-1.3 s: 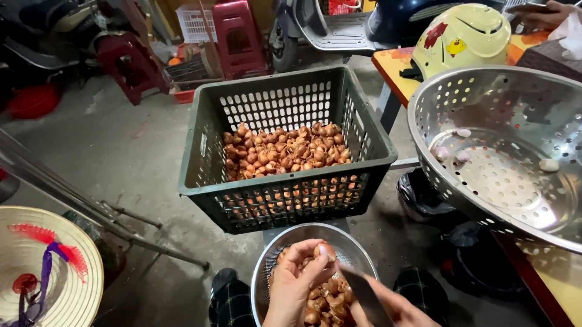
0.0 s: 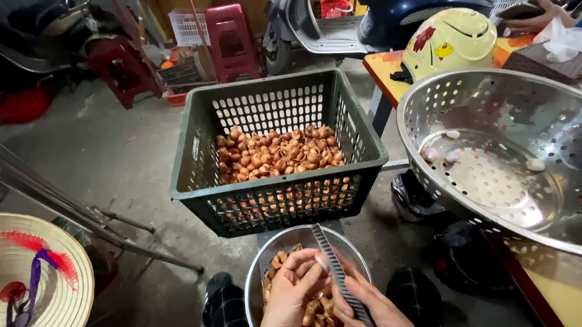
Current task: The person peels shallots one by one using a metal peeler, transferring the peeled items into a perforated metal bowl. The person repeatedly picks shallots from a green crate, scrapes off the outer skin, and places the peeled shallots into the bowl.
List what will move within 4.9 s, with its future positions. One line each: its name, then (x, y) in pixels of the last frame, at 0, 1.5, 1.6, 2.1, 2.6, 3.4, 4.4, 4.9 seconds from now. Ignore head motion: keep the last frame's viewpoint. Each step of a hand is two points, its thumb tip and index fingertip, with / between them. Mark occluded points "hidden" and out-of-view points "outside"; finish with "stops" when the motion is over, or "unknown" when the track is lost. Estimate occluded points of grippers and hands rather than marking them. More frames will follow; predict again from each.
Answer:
ridged metal peeling knife: (338, 272) (346, 267) (334, 267) (344, 270) (347, 269) (318, 270) hidden hidden
small pinkish shallot: (321, 261) (317, 263) (320, 263) (314, 260) (315, 267) hidden hidden (420, 193)
left hand: (318, 263)/(317, 253) (314, 265)/(314, 254) (315, 265)/(315, 256) (309, 262)/(312, 253) (307, 262)/(311, 260) (310, 266)/(311, 267) (314, 268)/(311, 254) (449, 192)/(449, 176)
right hand: (347, 277)/(324, 255) (353, 269)/(326, 257) (344, 270)/(322, 256) (346, 271)/(335, 276) (351, 270)/(326, 254) (321, 293)/(319, 253) unknown

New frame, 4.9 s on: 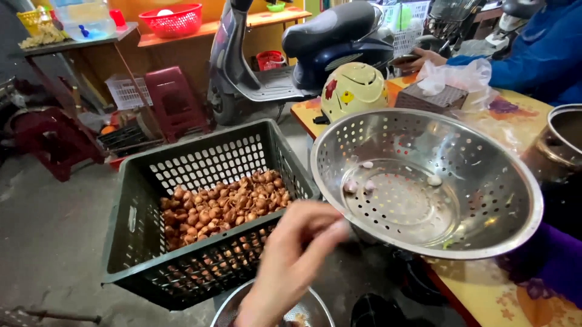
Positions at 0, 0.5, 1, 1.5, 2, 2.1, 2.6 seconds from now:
ridged metal peeling knife: hidden hidden (317, 319) (320, 325) outside outside outside
small pinkish shallot: (343, 227) (351, 213) (359, 200) stops
small brown shallot: hidden hidden hidden hidden (274, 318) outside outside
left hand: (335, 234)/(335, 219) (394, 193)/(390, 170) outside/(258, 325) outside/(268, 320) outside/(277, 312) outside/(272, 315) outside

